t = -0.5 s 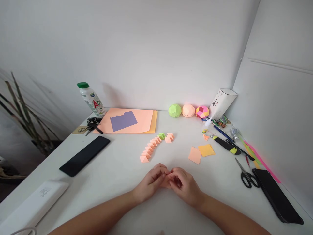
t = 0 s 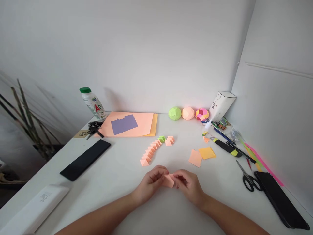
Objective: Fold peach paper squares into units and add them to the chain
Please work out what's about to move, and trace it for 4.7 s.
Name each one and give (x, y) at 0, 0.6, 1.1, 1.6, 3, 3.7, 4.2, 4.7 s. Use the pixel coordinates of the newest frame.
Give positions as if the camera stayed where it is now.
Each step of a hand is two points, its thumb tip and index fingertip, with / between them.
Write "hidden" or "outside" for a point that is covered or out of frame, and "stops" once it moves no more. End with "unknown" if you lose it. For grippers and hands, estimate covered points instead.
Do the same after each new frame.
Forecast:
peach origami paper piece: (169, 181) (169, 180) (169, 187) stops
left hand: (165, 175)/(169, 176) (165, 176)/(166, 174) (168, 183)/(170, 179) (169, 182)/(170, 180) (169, 183)/(173, 187) (169, 182)/(173, 186) (168, 183)/(174, 185) (169, 183)/(171, 188)
right hand: (174, 178)/(173, 180) (173, 178)/(174, 178) (171, 181)/(172, 182) (170, 182)/(170, 183) (171, 182)/(172, 185) (171, 183)/(172, 186) stops

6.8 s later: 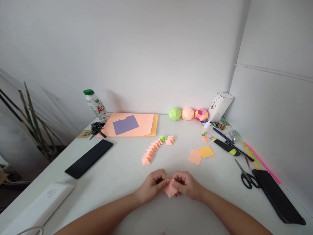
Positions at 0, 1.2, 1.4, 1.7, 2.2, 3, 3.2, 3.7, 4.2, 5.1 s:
peach origami paper piece: (171, 189) (171, 182) (171, 183) (171, 183) (170, 183) (170, 183) (171, 183) (170, 182) (168, 180) (170, 179)
left hand: (171, 179)/(165, 186) (169, 178)/(165, 176) (171, 181)/(170, 178) (170, 181)/(170, 177) (170, 181)/(170, 178) (171, 181)/(170, 177) (171, 182)/(171, 177) (171, 181)/(173, 179) (170, 180)/(171, 183) (169, 179)/(173, 185)
right hand: (171, 182)/(176, 186) (173, 177)/(172, 174) (173, 178)/(171, 178) (172, 178)/(172, 178) (172, 178)/(171, 178) (172, 179)/(170, 178) (173, 179)/(170, 178) (173, 180)/(170, 179) (172, 183)/(168, 183) (172, 181)/(172, 183)

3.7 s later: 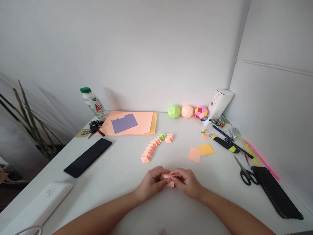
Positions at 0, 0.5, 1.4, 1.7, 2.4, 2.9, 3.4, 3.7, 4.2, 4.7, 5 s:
peach origami paper piece: (170, 180) (168, 178) (169, 177) (169, 178) (170, 181) (170, 181) (172, 173) (168, 174) stops
left hand: (171, 179)/(172, 177) (170, 177)/(170, 181) (169, 177)/(172, 182) (169, 177)/(173, 182) (171, 179)/(170, 184) (168, 175)/(163, 182) (165, 170)/(161, 180) (168, 173)/(166, 183) (167, 171)/(165, 182) (168, 173)/(163, 182) (169, 175)/(165, 183)
right hand: (172, 178)/(169, 177) (171, 181)/(168, 180) (172, 178)/(172, 180) (171, 178)/(172, 181) (172, 181)/(174, 183) (173, 177)/(177, 179) (176, 173)/(180, 177) (174, 180)/(172, 188) (174, 182)/(170, 180) (175, 177)/(172, 178) (175, 176)/(171, 177)

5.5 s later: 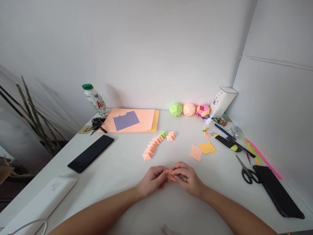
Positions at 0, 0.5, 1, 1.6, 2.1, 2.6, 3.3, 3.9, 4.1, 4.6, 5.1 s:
peach origami paper piece: (171, 174) (171, 174) (172, 178) (171, 178) (170, 183) (170, 179) (171, 175) (172, 175) (171, 175) (172, 173) (169, 170)
left hand: (169, 170)/(171, 178) (170, 173)/(166, 175) (170, 173)/(169, 178) (170, 171)/(166, 177) (170, 173)/(166, 178) (171, 174)/(167, 180) (170, 177)/(174, 170) (170, 180)/(175, 171) (172, 178)/(172, 180) (172, 176)/(168, 181) (170, 171)/(164, 178)
right hand: (176, 176)/(170, 178) (176, 175)/(171, 174) (174, 178)/(168, 176) (173, 181)/(169, 178) (173, 181)/(168, 184) (174, 181)/(169, 185) (172, 175)/(175, 179) (172, 174)/(175, 178) (173, 174)/(175, 178) (172, 177)/(176, 181) (177, 179)/(179, 180)

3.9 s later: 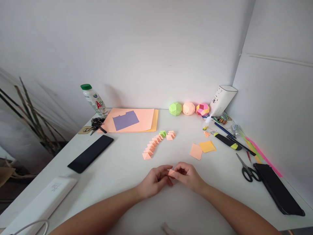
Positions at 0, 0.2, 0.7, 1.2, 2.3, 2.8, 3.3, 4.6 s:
left hand: (170, 178)/(175, 169) (172, 176)/(172, 179) (172, 174)/(168, 179) (170, 169)/(164, 176) (169, 168)/(171, 172) (173, 173)/(176, 180) (171, 174)/(176, 169) (170, 180)/(174, 169)
right hand: (172, 172)/(175, 176) (173, 173)/(175, 176) (172, 176)/(176, 179) (176, 177)/(179, 178) (174, 176)/(170, 181) (172, 175)/(172, 178) (173, 174)/(175, 171) (175, 178)/(176, 178)

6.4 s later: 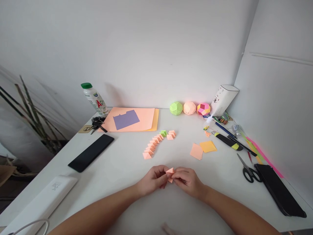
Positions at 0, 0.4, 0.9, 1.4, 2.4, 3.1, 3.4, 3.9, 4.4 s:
left hand: (171, 174)/(170, 179) (171, 172)/(168, 182) (170, 178)/(170, 183) (171, 174)/(169, 180) (171, 179)/(163, 182) (171, 172)/(164, 180) (168, 166)/(164, 182) (166, 163)/(166, 173) (168, 165)/(165, 172)
right hand: (174, 177)/(170, 183) (175, 176)/(171, 179) (175, 175)/(172, 177) (175, 173)/(175, 172) (177, 178)/(181, 180) (178, 175)/(173, 168) (177, 173)/(172, 174) (177, 167)/(177, 171) (177, 166)/(177, 170)

